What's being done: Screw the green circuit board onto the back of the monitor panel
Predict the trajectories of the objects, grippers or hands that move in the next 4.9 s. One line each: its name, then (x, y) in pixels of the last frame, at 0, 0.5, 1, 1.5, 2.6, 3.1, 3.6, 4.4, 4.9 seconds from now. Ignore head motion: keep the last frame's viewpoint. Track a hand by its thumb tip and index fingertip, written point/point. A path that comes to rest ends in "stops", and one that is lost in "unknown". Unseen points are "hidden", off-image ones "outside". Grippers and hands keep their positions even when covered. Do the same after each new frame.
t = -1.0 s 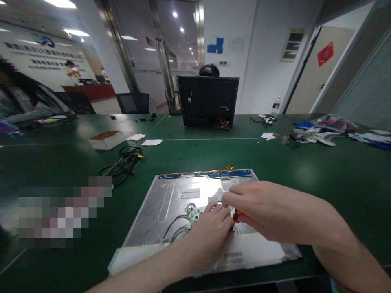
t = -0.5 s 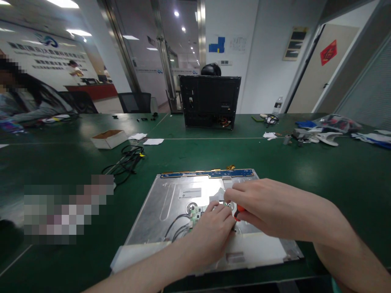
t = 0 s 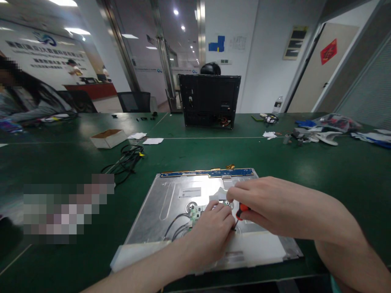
orange and black screwdriver: (240, 212) (239, 212) (239, 211) (240, 212) (238, 209) (238, 209) (238, 209) (244, 204) (246, 200)
right hand: (246, 210)/(241, 213) (242, 209)/(236, 212) (245, 212)/(236, 210) (245, 210)/(236, 212) (241, 209)/(233, 208) (243, 209)/(234, 210) (242, 209)/(233, 211) (243, 208)/(241, 204) (248, 202)/(243, 199)

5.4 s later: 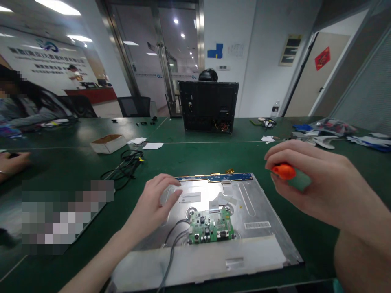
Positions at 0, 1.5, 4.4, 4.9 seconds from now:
orange and black screwdriver: (283, 172) (278, 202) (335, 188) (318, 186)
silver monitor panel: (209, 225) (250, 218) (314, 196) (322, 194)
green circuit board: (211, 226) (211, 226) (323, 199) (324, 197)
left hand: (181, 190)/(180, 189) (196, 237)/(197, 213) (281, 207)/(267, 191) (290, 217)/(278, 194)
right hand: (278, 176)/(268, 171) (269, 197)/(271, 195) (327, 182)/(322, 190) (311, 185)/(309, 187)

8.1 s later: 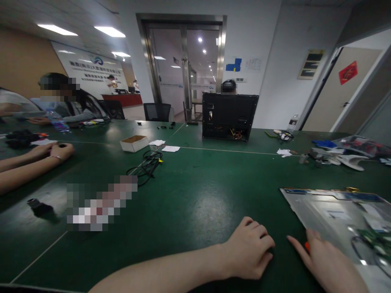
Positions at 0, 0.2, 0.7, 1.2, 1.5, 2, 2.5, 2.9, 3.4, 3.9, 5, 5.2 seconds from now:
orange and black screwdriver: (308, 246) (273, 260) (197, 265) outside (265, 240) (251, 236) (243, 223) (204, 207) (199, 211) (193, 216) (265, 238) (263, 235)
silver monitor panel: (351, 232) (329, 234) (268, 239) (227, 240) (210, 239) (212, 232) stops
green circuit board: (377, 248) (377, 248) (377, 248) (377, 248) (377, 248) (377, 248) (377, 248) (377, 248) (377, 248) (377, 248) (214, 241) (214, 241)
left hand: (273, 260)/(271, 250) (264, 231)/(265, 223) (237, 213)/(240, 203) (204, 210)/(210, 200) (188, 209)/(198, 200) (186, 208)/(194, 201) (185, 215)/(188, 212) (189, 215)/(189, 218) (189, 210)/(191, 214) (190, 210)/(190, 213) (189, 238)/(197, 234) (193, 235)/(203, 233)
right hand: (293, 237)/(302, 241) (261, 251)/(267, 237) outside/(190, 254) (230, 281)/(223, 266) (256, 242)/(247, 234) (243, 237)/(238, 240) (237, 223)/(232, 227) (200, 209)/(198, 209) (187, 238)/(185, 239) (190, 219)/(189, 219) (245, 251)/(233, 241) (241, 250)/(234, 241)

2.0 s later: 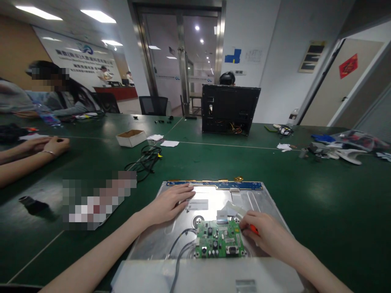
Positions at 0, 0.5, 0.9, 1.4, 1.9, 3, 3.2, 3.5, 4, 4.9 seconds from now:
orange and black screwdriver: (254, 230) (246, 218) (206, 202) (201, 206) (195, 211) (268, 231) (266, 229) (253, 216) (262, 215) (255, 240)
green circuit board: (220, 239) (220, 239) (220, 239) (220, 239) (220, 239) (220, 238) (221, 238) (220, 212) (220, 219) (223, 237)
left hand: (188, 203)/(196, 196) (188, 210)/(190, 208) (191, 210)/(191, 213) (191, 206)/(193, 209) (192, 205)/(192, 208) (192, 233)/(200, 229) (196, 230)/(206, 228) (198, 221)/(198, 227) (195, 221)/(204, 219) (198, 259)/(209, 222)
right hand: (246, 231)/(241, 234) (240, 217)/(235, 221) (202, 204)/(200, 204) (190, 233)/(188, 235) (193, 214)/(192, 215) (248, 244)/(236, 234) (244, 243)/(237, 235) (240, 213)/(241, 220) (244, 220)/(237, 218) (243, 248)/(236, 225)

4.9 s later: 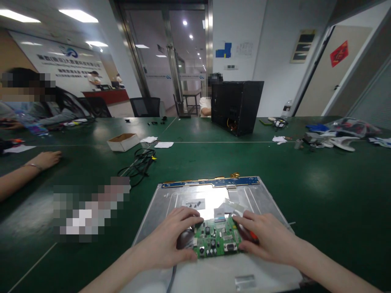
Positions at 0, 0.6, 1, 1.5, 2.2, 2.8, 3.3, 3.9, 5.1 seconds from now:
orange and black screwdriver: (253, 236) (263, 213) (254, 210) (256, 206) (258, 206) (259, 202) (254, 199) (255, 199) (252, 203)
small black screw: (188, 205) hidden hidden hidden (196, 199) (200, 202) (203, 215) stops
left hand: (196, 261)/(206, 222) (189, 206)/(193, 201) (195, 207)/(201, 195) (200, 200)/(203, 193) (197, 204)/(199, 199) (200, 206)/(199, 207) (203, 217)/(204, 215) stops
right hand: (241, 245)/(233, 223) (260, 188)/(247, 195) (245, 189)/(247, 201) (248, 185)/(250, 195) (251, 183)/(251, 193) (251, 179)/(251, 187) (249, 178)/(247, 186) (249, 178)/(247, 186) (246, 180)/(245, 189)

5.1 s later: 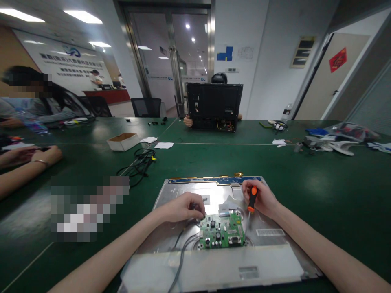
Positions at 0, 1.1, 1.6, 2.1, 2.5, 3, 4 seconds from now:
orange and black screwdriver: (252, 205) (240, 176) (205, 185) (204, 189) stops
right hand: (246, 182)/(245, 191) (243, 172)/(246, 169) (198, 195)/(195, 178) (197, 200)/(192, 182) (197, 199)/(193, 181) (197, 201)/(192, 184) (204, 198)/(194, 181)

